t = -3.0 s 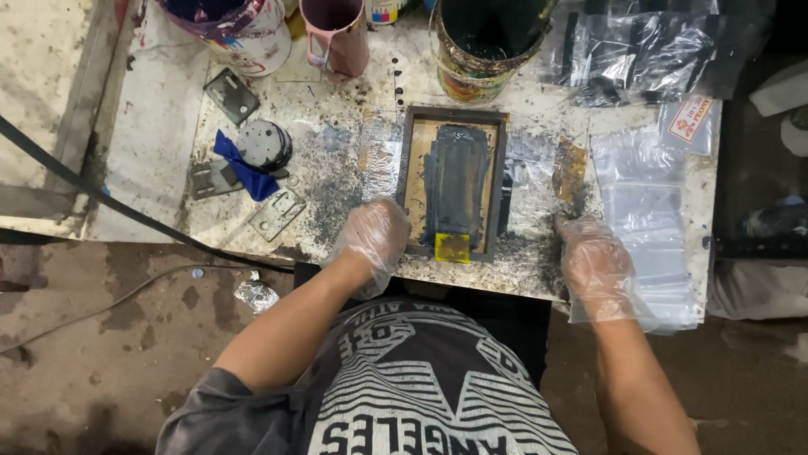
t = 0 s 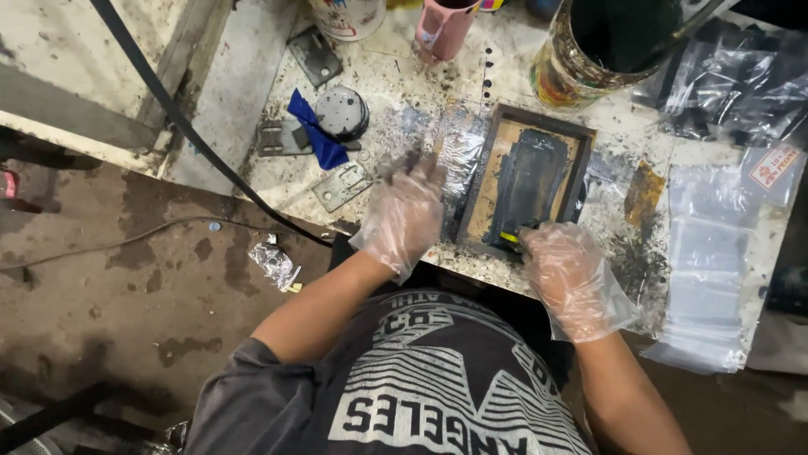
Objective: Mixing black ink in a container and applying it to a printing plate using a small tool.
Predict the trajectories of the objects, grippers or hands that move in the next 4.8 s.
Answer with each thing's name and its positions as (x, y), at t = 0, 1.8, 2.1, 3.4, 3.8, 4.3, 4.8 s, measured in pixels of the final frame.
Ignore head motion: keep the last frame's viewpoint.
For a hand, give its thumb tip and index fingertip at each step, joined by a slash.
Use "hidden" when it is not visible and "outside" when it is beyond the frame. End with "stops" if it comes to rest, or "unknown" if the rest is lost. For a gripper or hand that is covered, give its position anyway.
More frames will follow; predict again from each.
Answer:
small yellow squeegee: (513, 238) (543, 137) (538, 151) (539, 149) (529, 159) (514, 221) (532, 205)
left hand: (410, 193)/(416, 157) (434, 173)/(463, 162) (448, 202)/(445, 182) (468, 230)/(466, 227) (466, 231)/(471, 205) (481, 226)/(481, 226) (470, 226)/(472, 200)
right hand: (535, 252)/(535, 250) (557, 132)/(565, 154) (560, 144)/(571, 170) (556, 162)/(556, 170) (535, 176)/(545, 189) (560, 235)/(558, 240) (540, 229)/(547, 224)

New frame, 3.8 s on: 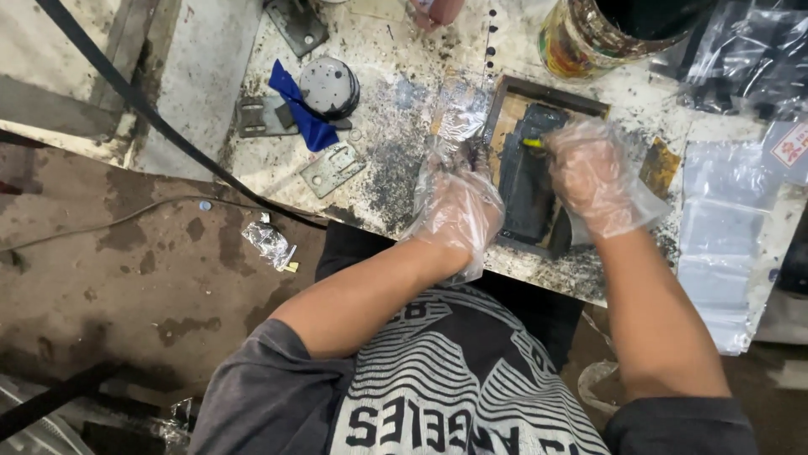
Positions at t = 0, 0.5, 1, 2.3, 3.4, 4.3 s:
small yellow squeegee: (535, 143) (519, 214) (537, 191) (526, 161) (538, 119) (530, 157)
left hand: (467, 220)/(472, 191) (483, 217)/(483, 218) (471, 215)/(473, 187) (467, 220)/(459, 232) (468, 219)/(473, 193) (477, 220)/(474, 235)
right hand: (542, 162)/(552, 176) (569, 230)/(566, 235) (545, 218)/(552, 213) (563, 152)/(561, 169) (544, 132)/(554, 146) (546, 151)/(544, 172)

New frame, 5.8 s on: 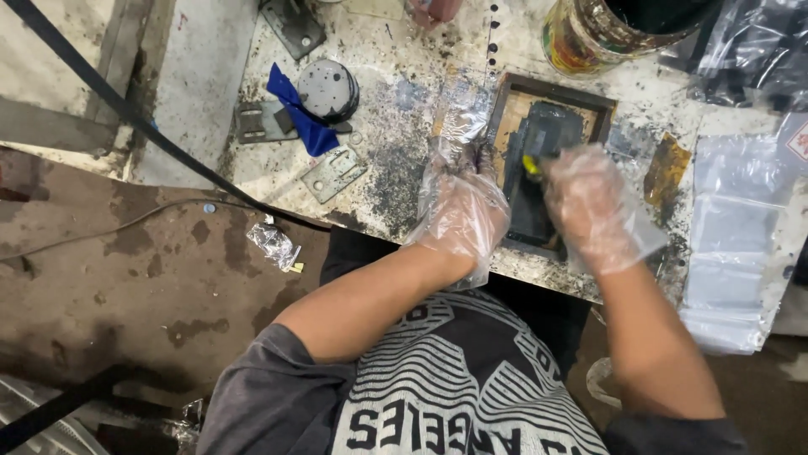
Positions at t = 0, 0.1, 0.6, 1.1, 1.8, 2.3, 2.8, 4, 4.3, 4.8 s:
small yellow squeegee: (533, 166) (529, 182) (518, 230) (540, 195) (519, 195) (515, 244) (522, 250) (577, 276) stops
left hand: (479, 215)/(479, 204) (482, 215)/(477, 199) (476, 227)/(477, 213) (469, 222)/(475, 199) (464, 209)/(468, 187) (470, 223)/(480, 194) (478, 228)/(471, 212) (464, 205)/(447, 210) (457, 216)/(445, 210) (465, 221)/(449, 224)
right hand: (564, 162)/(567, 168) (586, 176)/(587, 175) (530, 244)/(540, 251) (565, 204)/(572, 214) (540, 216)/(540, 230) (528, 262)/(526, 252) (524, 269)/(531, 258) (701, 275)/(667, 241) (677, 266)/(647, 237) (665, 265)/(640, 240)

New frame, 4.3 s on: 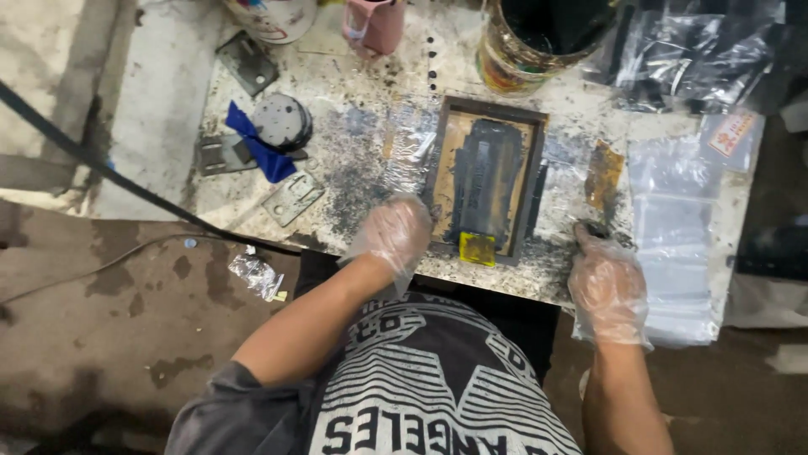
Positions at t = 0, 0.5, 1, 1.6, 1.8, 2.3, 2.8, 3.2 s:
wooden screen printing frame: (486, 179) (486, 179) (493, 181) (491, 177) (465, 173) (411, 165) (423, 164) (427, 168)
left hand: (416, 226)/(405, 221) (422, 229)/(408, 234) (428, 227)/(409, 230) (421, 225)/(412, 231) (399, 212)/(397, 222) (341, 202)/(337, 220) (334, 196)/(341, 187) (333, 212)/(334, 192)
right hand: (617, 256)/(587, 231) (607, 255)/(582, 235) (604, 258)/(585, 240) (606, 258)/(592, 246) (607, 255)/(590, 243) (606, 262)/(592, 250) (609, 272)/(583, 243) (612, 272)/(582, 240)

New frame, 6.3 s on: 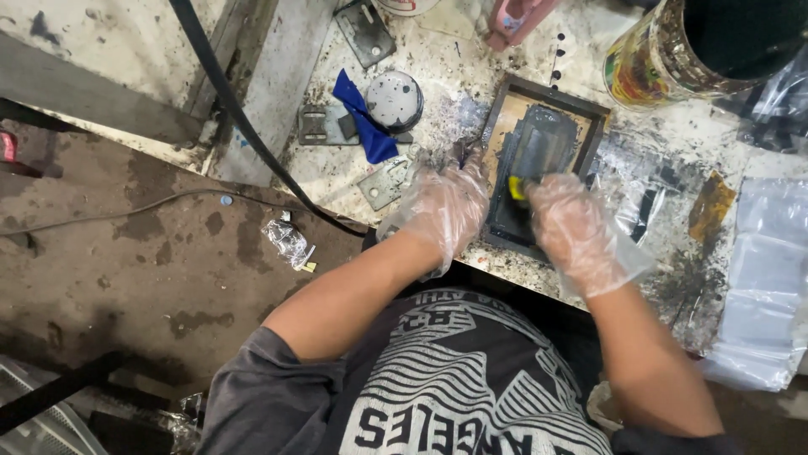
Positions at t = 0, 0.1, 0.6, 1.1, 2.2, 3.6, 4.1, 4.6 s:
small yellow squeegee: (519, 188) (516, 197) (543, 143) (517, 181) (549, 121) (543, 121) (535, 145) (523, 181)
left hand: (454, 212)/(456, 185) (455, 215)/(457, 184) (447, 211)/(464, 178) (432, 215)/(463, 180) (417, 215)/(464, 188) (456, 219)/(467, 180) (456, 216)/(460, 188) (433, 211)/(466, 177)
right hand: (565, 195)/(558, 201) (560, 206)/(552, 209) (592, 151)/(592, 159) (558, 187)/(564, 191) (589, 114)/(583, 129) (559, 138)/(559, 131) (564, 155)/(562, 170) (566, 190)/(559, 189)

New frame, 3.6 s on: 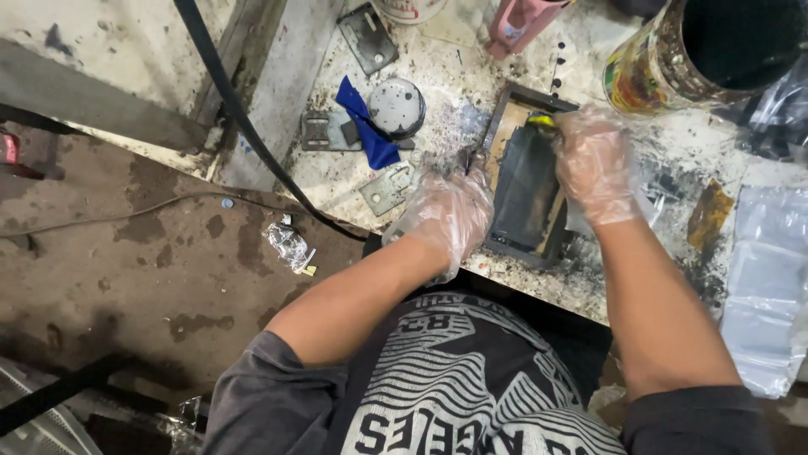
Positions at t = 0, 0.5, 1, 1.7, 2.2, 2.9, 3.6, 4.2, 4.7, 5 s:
small yellow squeegee: (543, 121) (535, 144) (523, 180) (550, 163) (531, 172) (513, 232) (521, 185) (530, 154) (506, 226) (501, 241)
left hand: (456, 218)/(467, 180) (456, 215)/(460, 187) (433, 210)/(466, 176) (459, 224)/(461, 188) (457, 224)/(458, 184) (468, 214)/(468, 186) (450, 226)/(451, 183) (455, 214)/(452, 183) (457, 217)/(461, 188) (465, 221)/(466, 184)
right hand: (558, 138)/(559, 131) (563, 154)/(562, 169) (566, 189)/(559, 188) (590, 183)/(586, 178) (573, 167)/(581, 180) (576, 235)/(544, 232) (555, 182)/(554, 204) (571, 158)/(573, 165) (550, 239)/(544, 239) (544, 255)/(535, 247)

